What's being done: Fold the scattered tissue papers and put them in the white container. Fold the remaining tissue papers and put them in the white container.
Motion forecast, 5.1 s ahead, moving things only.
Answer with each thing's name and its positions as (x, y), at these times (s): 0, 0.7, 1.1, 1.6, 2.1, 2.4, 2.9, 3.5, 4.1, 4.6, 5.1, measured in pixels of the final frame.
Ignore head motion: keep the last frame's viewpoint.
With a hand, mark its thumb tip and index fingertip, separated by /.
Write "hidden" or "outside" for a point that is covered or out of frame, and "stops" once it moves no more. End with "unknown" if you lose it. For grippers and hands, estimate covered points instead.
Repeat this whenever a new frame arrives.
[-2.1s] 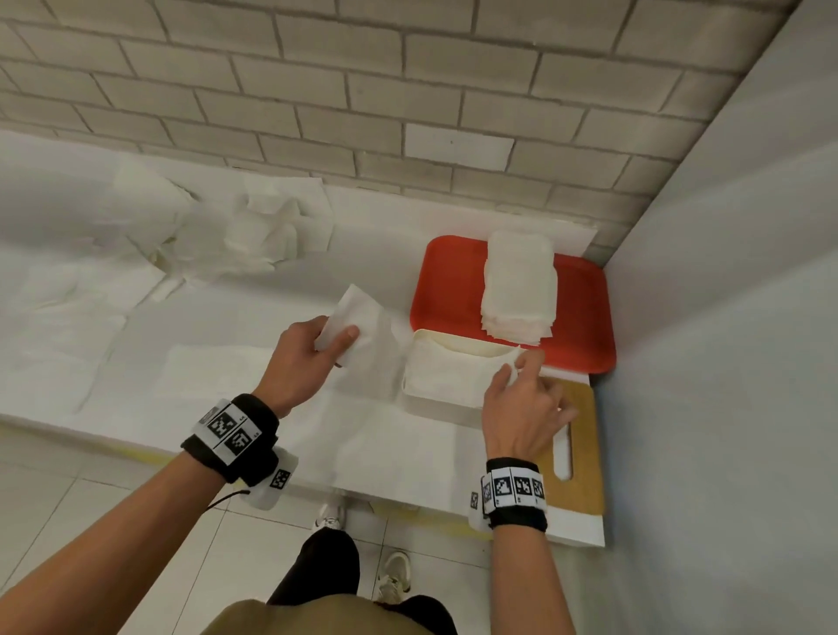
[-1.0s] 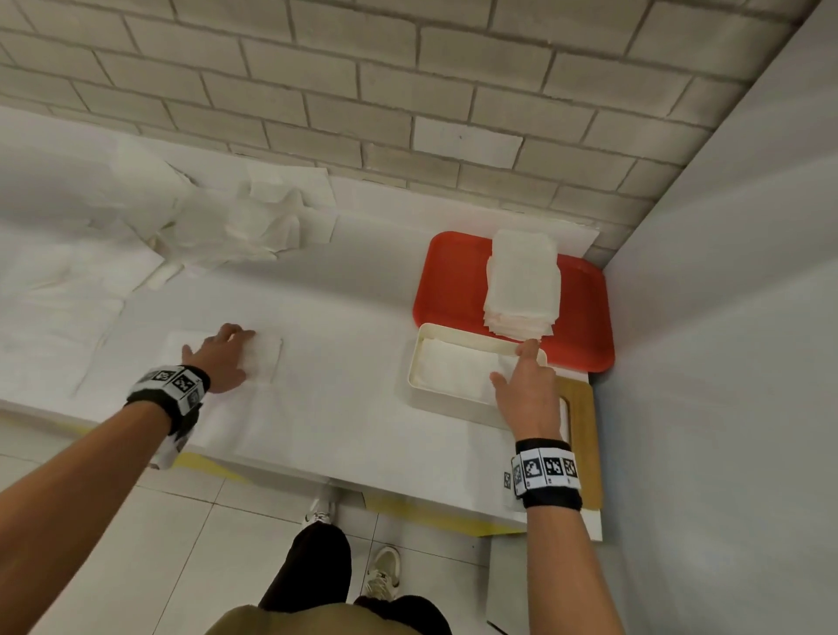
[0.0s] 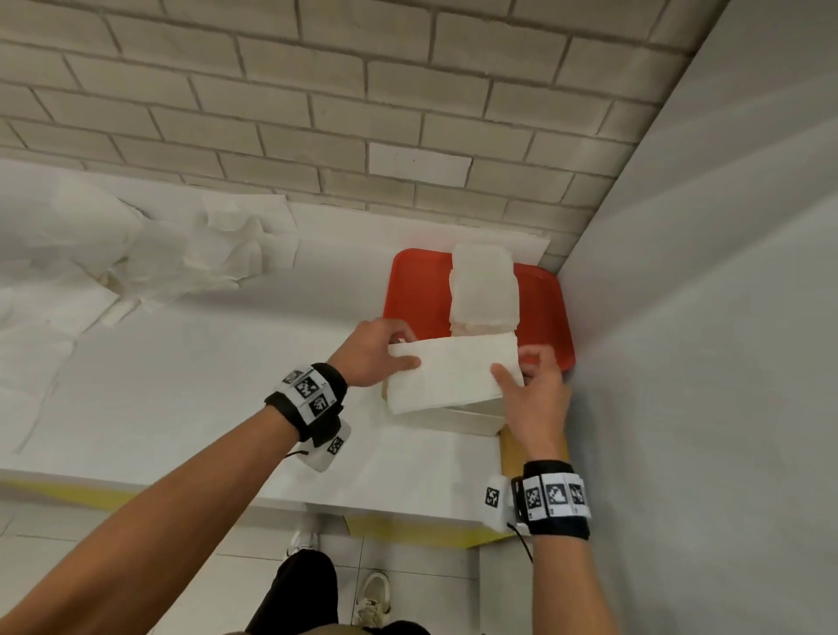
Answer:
folded white tissue: (453, 372) (446, 388) (419, 375) stops
gathered stack of white tissues: hidden hidden hidden hidden hidden (95, 337) outside (53, 319) (86, 357) (83, 337) (103, 355)
loose white tissue: hidden hidden (65, 295) (65, 295) (65, 295) (65, 295) (65, 295) (65, 295) (65, 295) (65, 295) (85, 298)
large unfolded white tissue: hidden hidden hidden (36, 392) outside outside stops
left hand: (418, 364)/(412, 351) (411, 379)/(417, 380) (313, 321)/(312, 317) outside outside outside outside outside (75, 376)/(62, 366) (55, 335)/(35, 352) (61, 298)/(93, 275)
right hand: (496, 368)/(516, 356) (464, 407)/(466, 378) (415, 359)/(418, 346) (103, 360)/(103, 356) (79, 371)/(92, 369) (110, 348)/(107, 332) outside (51, 299)/(65, 306) (89, 333)/(100, 335) (80, 346)/(122, 339) (105, 354)/(126, 336)

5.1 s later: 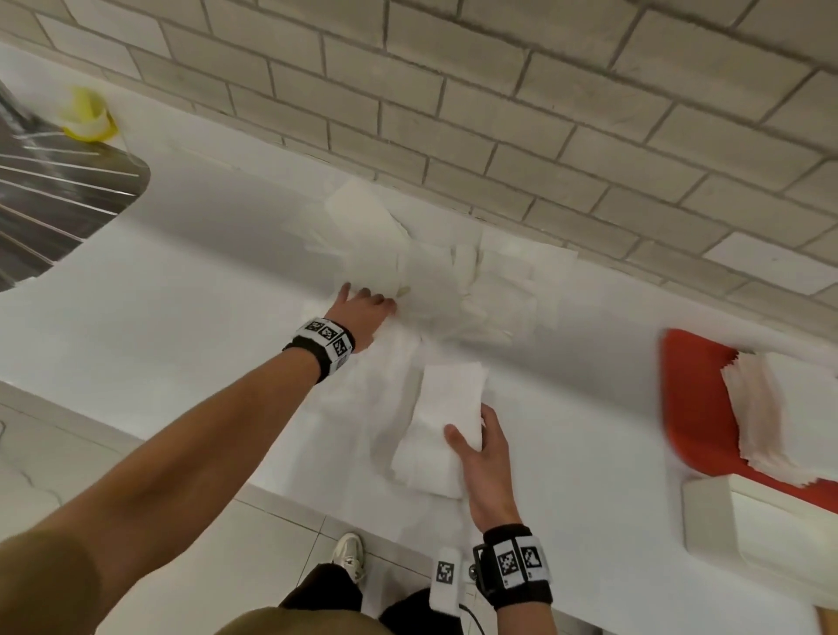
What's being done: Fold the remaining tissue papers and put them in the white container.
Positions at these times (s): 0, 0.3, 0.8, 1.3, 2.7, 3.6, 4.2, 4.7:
gathered stack of white tissues: (441, 427) (466, 431) (440, 409) (443, 431) (463, 381) (404, 372) (428, 364) (437, 397)
loose white tissue: (316, 344) (316, 344) (316, 344) (321, 338) (390, 361) hidden hidden hidden
loose white tissue: (382, 334) (419, 345) (429, 411) hidden hidden hidden hidden hidden
left hand: (365, 332)/(390, 309) (419, 352)/(411, 333) (445, 368)/(434, 368) (341, 305)/(307, 301) (396, 374)/(384, 362) (366, 329)/(375, 344) (398, 368)/(398, 355) (402, 353)/(409, 366)
right hand: (449, 429)/(461, 408) (474, 428)/(478, 410) (453, 412)/(454, 382) (462, 424)/(469, 398) (484, 355)/(489, 350) (431, 372)/(433, 358) (456, 368)/(463, 340) (472, 388)/(477, 384)

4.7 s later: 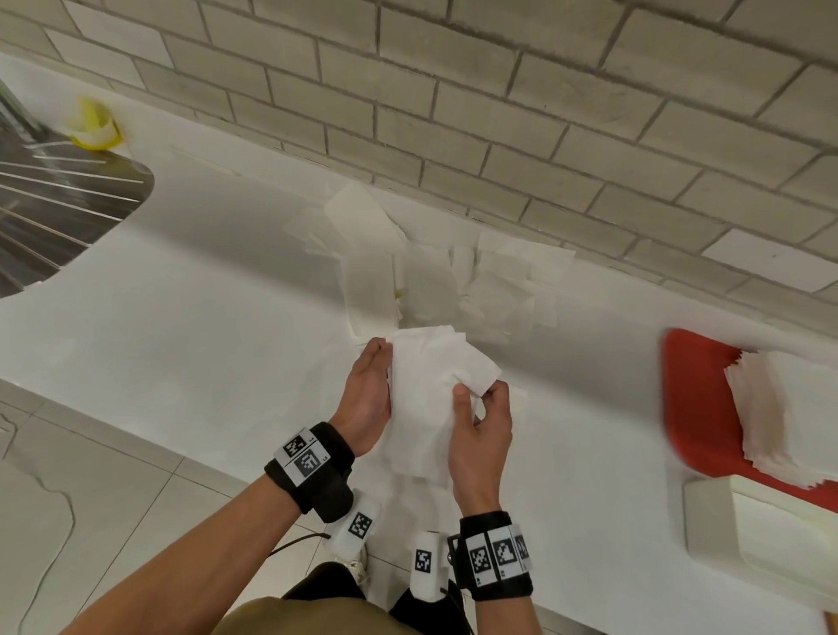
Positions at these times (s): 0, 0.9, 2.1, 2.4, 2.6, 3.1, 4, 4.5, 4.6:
gathered stack of white tissues: (429, 395) (442, 395) (494, 435) (494, 435) (494, 435) (500, 431) (500, 434) (464, 432) (468, 438)
large unfolded white tissue: hidden hidden (375, 429) (367, 427) (375, 404) (377, 387) hidden hidden hidden
left hand: (395, 352)/(402, 365) (406, 331)/(431, 335) (366, 395)/(351, 379) (356, 388)/(336, 361) (369, 383)/(358, 355) (393, 377)/(375, 344) (492, 403)/(499, 368) (454, 442)/(468, 371) (451, 443)/(466, 395)
right hand: (464, 387)/(469, 382) (473, 367)/(474, 364) (384, 397)/(419, 393) (398, 397)/(415, 389) (373, 393)/(408, 373) (517, 392)/(519, 405) (513, 441)/(540, 438) (486, 471)/(484, 440) (493, 487)/(496, 436)

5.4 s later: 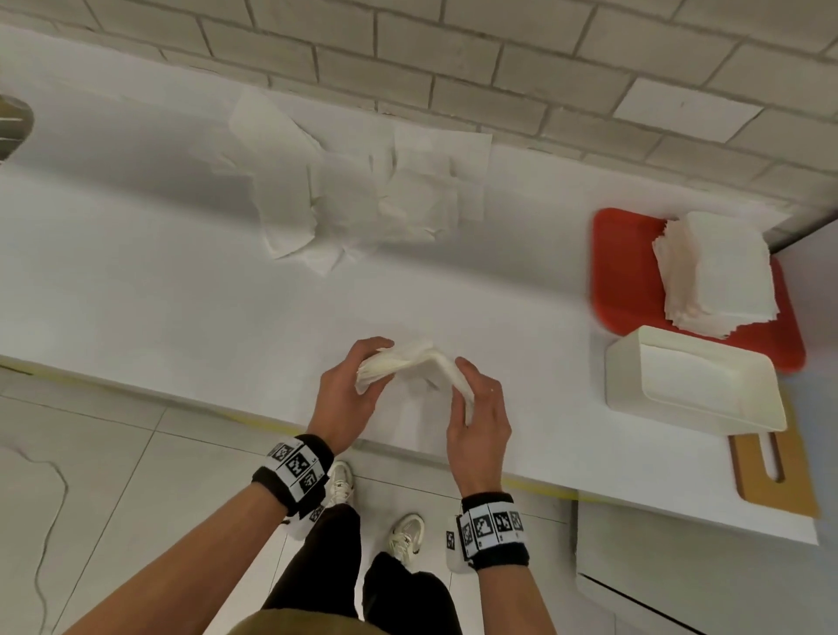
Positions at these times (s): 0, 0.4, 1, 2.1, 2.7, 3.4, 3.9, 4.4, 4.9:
gathered stack of white tissues: (419, 360) (424, 370) (493, 390) (714, 387) (680, 385) (691, 383) stops
small bunch of white tissues: (285, 209) (285, 209) (285, 209) (285, 209) (285, 209) (285, 209) (303, 224) (297, 251) (327, 204)
left hand: (391, 379)/(388, 348) (390, 384)/(395, 361) (475, 382)/(492, 378) (680, 369)/(707, 355) (640, 367)/(646, 367) (408, 260)/(410, 250) (318, 272)/(309, 254) (264, 270)/(273, 269) (310, 207)/(316, 191)
right hand: (458, 392)/(461, 360) (460, 399)/(465, 361) (465, 425)/(514, 357) (755, 394)/(764, 378) (740, 400)/(709, 371) (545, 330)/(543, 325) (379, 268)/(376, 270) (297, 270)/(328, 265) (316, 227)/(338, 215)

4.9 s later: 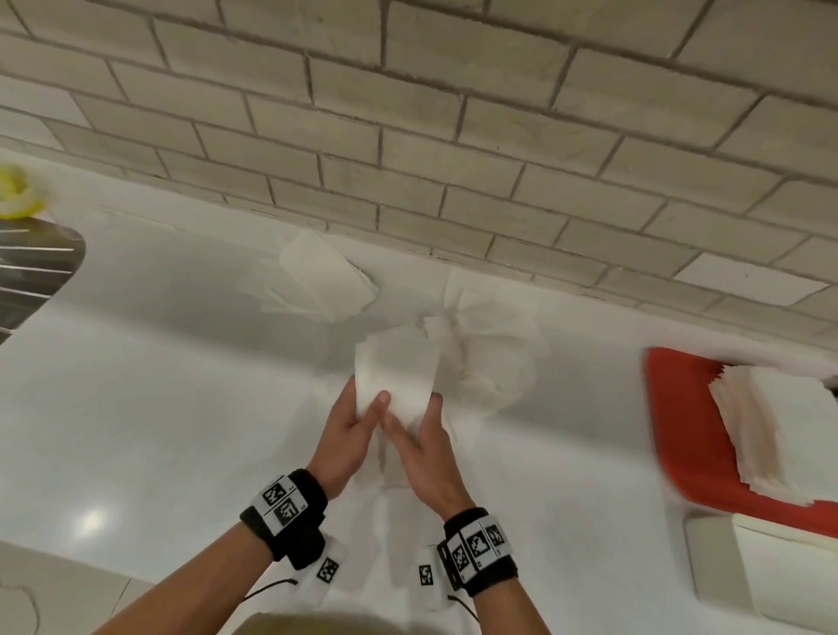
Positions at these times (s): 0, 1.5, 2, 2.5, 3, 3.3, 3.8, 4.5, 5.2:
small bunch of white tissues: (395, 377) hidden (804, 578) stops
folded stack of white tissues: hidden (478, 375) (479, 432) (442, 404) (399, 422) (398, 438) (401, 455) (466, 451) (835, 581)
left hand: (384, 392)/(387, 370) (460, 426)/(448, 374) (445, 459)/(457, 454) (409, 357)/(404, 355) (375, 411)/(367, 429) (378, 427)/(376, 434) (367, 426)/(387, 438) (430, 414)/(450, 422) (806, 548)/(799, 523)

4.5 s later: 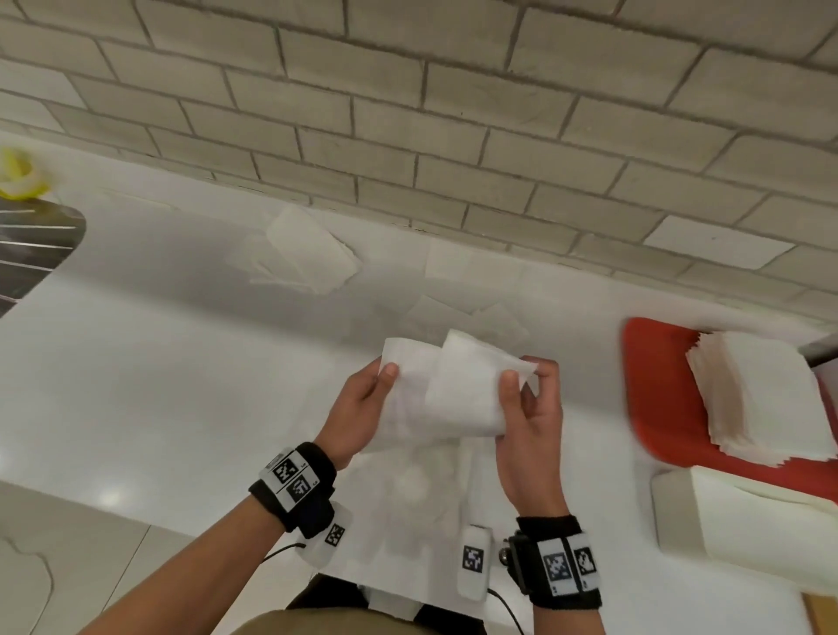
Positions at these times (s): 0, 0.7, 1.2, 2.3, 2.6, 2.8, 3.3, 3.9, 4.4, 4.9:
folded stack of white tissues: (419, 390) (755, 501) (822, 536) (777, 535) stops
crumpled white tissue: hidden hidden hidden (443, 386) (419, 377) (445, 358) (452, 371) (514, 431) (486, 386) (510, 407)
white tissue sheet: hidden hidden hidden hidden (478, 364) (499, 359) (544, 410) (532, 439) (505, 385) (516, 400)
left hand: (392, 362)/(412, 371) (734, 473)/(732, 454) (748, 501)/(738, 475) (411, 413)/(412, 378) (409, 378)/(408, 376) (425, 343)/(412, 341) (449, 347)/(450, 338) (536, 401)/(521, 396) (504, 398)/(496, 386) (401, 431)/(377, 396)
right hand: (510, 368)/(510, 368) (779, 475)/(808, 466) outside (525, 409)/(534, 366) (493, 375)/(492, 358) (507, 357)/(522, 372) (577, 382)/(576, 408) (510, 420)/(510, 409) (478, 399)/(525, 338) (527, 391)/(519, 386)

